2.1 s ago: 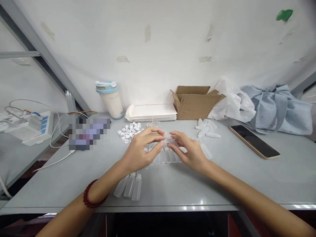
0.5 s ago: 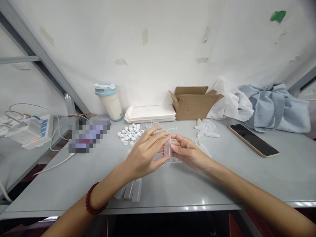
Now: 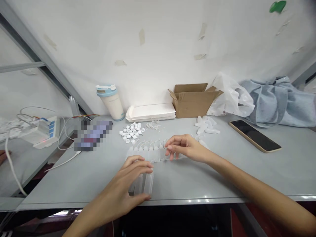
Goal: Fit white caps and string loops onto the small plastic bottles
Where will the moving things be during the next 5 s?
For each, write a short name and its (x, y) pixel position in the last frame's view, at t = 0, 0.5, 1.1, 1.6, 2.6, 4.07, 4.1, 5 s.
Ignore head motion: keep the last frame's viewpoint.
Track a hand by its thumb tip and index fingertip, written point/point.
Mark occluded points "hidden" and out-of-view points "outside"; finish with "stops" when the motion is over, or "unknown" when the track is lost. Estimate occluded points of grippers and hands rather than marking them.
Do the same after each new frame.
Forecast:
small translucent plastic bottle: hidden hidden hidden (199, 122) (196, 123) (176, 129) (173, 130) (170, 137)
thin white string loop: hidden hidden hidden hidden (150, 120) (154, 124) (155, 124) (162, 125)
left hand: (147, 192)/(152, 174) (144, 194)/(148, 179) (148, 125)/(150, 124) (150, 125)/(151, 126) (152, 126)/(152, 126) (163, 130)/(161, 133) (164, 130)/(162, 133) (169, 133)/(168, 135)
right hand: (167, 147)/(166, 150) (171, 137)/(172, 141) (195, 121)/(191, 120) (202, 120)/(195, 118) (194, 123)/(191, 122) (179, 132)/(176, 123) (177, 134)/(174, 124) (172, 141)/(165, 131)

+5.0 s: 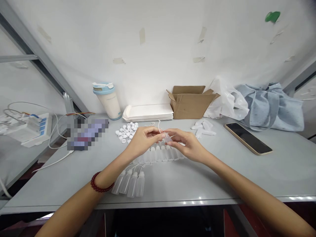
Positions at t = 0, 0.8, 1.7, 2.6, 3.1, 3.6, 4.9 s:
small translucent plastic bottle: (167, 138) (166, 144) (148, 189) (147, 185) stops
small translucent plastic bottle: hidden hidden hidden hidden (199, 132) (198, 132) (169, 138)
thin white string loop: (159, 126) (165, 129) (150, 168) stops
thin white string loop: hidden hidden hidden hidden hidden (149, 125) (163, 134)
left hand: (167, 135)/(165, 136) (165, 152)/(165, 140) (143, 200)/(148, 183) (146, 177)/(147, 163) (157, 135)/(157, 138) (149, 126)/(150, 126) (163, 136)/(165, 138)
right hand: (169, 142)/(162, 132) (164, 148)/(170, 140) (166, 143)/(169, 152) (174, 133)/(177, 139) (206, 126)/(198, 125) (203, 133)/(194, 132) (167, 143)/(168, 141)

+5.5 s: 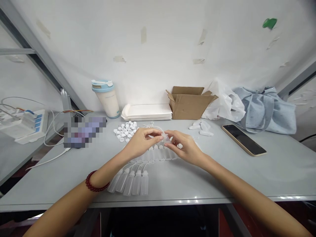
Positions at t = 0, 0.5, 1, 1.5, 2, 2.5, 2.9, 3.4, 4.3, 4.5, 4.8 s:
small translucent plastic bottle: (166, 138) (167, 139) (166, 144) (167, 149) (153, 189) (151, 185) stops
small translucent plastic bottle: hidden hidden hidden hidden hidden hidden hidden (197, 126) (186, 124) (167, 139) (163, 142)
thin white string loop: (161, 130) (162, 123) (168, 128) (169, 127) (154, 166) stops
thin white string loop: hidden hidden hidden hidden hidden hidden hidden hidden (144, 126) (150, 130) (155, 137)
left hand: (164, 137)/(165, 137) (167, 142)/(167, 132) (169, 152)/(169, 137) (170, 158)/(173, 142) (154, 203)/(159, 182) (154, 196)/(157, 179) (145, 137)/(147, 136) (140, 131)/(142, 132) (140, 128)/(143, 130) (146, 132)/(149, 134) (154, 138)/(156, 140)
right hand: (167, 144)/(163, 135) (169, 141)/(160, 135) (167, 144)/(159, 145) (168, 145)/(160, 150) (170, 138)/(165, 138) (173, 135)/(168, 135) (190, 124)/(184, 122) (208, 125)/(198, 123) (186, 126)/(183, 122) (168, 143)/(164, 138) (164, 148)/(161, 142)

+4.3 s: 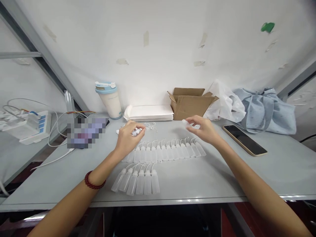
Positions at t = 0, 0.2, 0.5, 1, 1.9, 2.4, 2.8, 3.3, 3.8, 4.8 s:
small translucent plastic bottle: (188, 124) (169, 139) (165, 142) (164, 142) (166, 142) (167, 172) (162, 182) stops
thin white string loop: (147, 127) (153, 130) (158, 137) (160, 137) (163, 125) (167, 157) (163, 160) (159, 164) stops
left hand: (143, 129)/(145, 130) (149, 132)/(152, 135) (157, 138)/(159, 141) (157, 142)/(163, 143) (166, 152)/(167, 136) (169, 183)/(171, 166) (164, 197)/(158, 179) (160, 159)/(155, 158) (143, 133)/(146, 132) (145, 130)/(150, 128)
right hand: (187, 127)/(184, 122) (170, 143)/(166, 138) (167, 148)/(164, 142) (166, 148)/(160, 138) (169, 142)/(162, 135) (176, 172)/(172, 177) (176, 187)/(165, 184) (178, 187)/(167, 180) (196, 125)/(193, 125) (201, 127)/(193, 124)

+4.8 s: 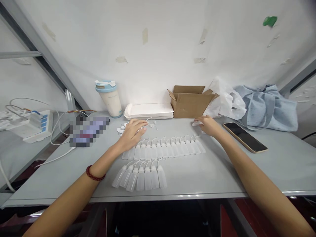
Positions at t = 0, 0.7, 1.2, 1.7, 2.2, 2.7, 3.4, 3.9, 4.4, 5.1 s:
small translucent plastic bottle: (196, 123) (176, 127) (167, 136) (166, 138) (166, 139) (167, 146) (175, 181) (170, 180) (169, 177) (169, 177)
thin white string loop: (149, 120) (156, 123) (159, 124) (167, 126) (164, 125) (163, 128) hidden hidden (166, 160) (166, 160)
left hand: (146, 128)/(150, 126) (151, 135)/(157, 129) (160, 145)/(166, 135) (161, 150)/(168, 138) (162, 148)/(166, 136) (165, 152)/(168, 140) (176, 192)/(175, 176) (171, 190)/(166, 176) (148, 133)/(149, 134) (151, 125)/(152, 127)
right hand: (201, 125)/(193, 122) (179, 130)/(174, 127) (169, 141)/(164, 134) (168, 142)/(164, 133) (167, 142)/(165, 136) (166, 147)/(168, 142) (177, 177)/(184, 180) (177, 182)/(179, 183) (183, 138)/(183, 142) (211, 129)/(204, 126)

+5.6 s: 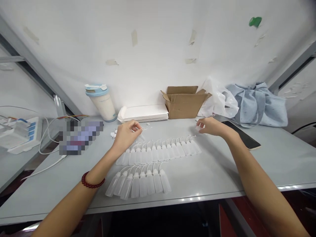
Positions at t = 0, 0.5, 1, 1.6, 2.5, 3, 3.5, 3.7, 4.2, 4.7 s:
small translucent plastic bottle: (199, 129) (167, 133) (162, 135) (165, 132) (162, 137) (162, 138) (163, 135) (165, 135) (166, 147) (173, 180)
thin white string loop: (142, 136) (147, 127) (152, 126) (146, 125) (156, 126) (158, 132) (159, 124) (163, 124) (164, 134) hidden
left hand: (141, 130)/(141, 131) (150, 129)/(148, 127) (157, 134)/(156, 132) (143, 127)/(143, 128) (155, 134)/(156, 134) (158, 139)/(162, 135) (157, 139)/(162, 136) (162, 144)/(165, 133) (165, 153)/(169, 140) (176, 191)/(175, 180)
right hand: (201, 131)/(197, 128) (170, 135)/(170, 131) (165, 140)/(169, 137) (166, 136)/(171, 134) (163, 142)/(165, 137) (163, 144)/(161, 131) (165, 139)/(165, 131) (166, 137)/(168, 132) (164, 143)/(168, 140) (184, 179)/(189, 185)

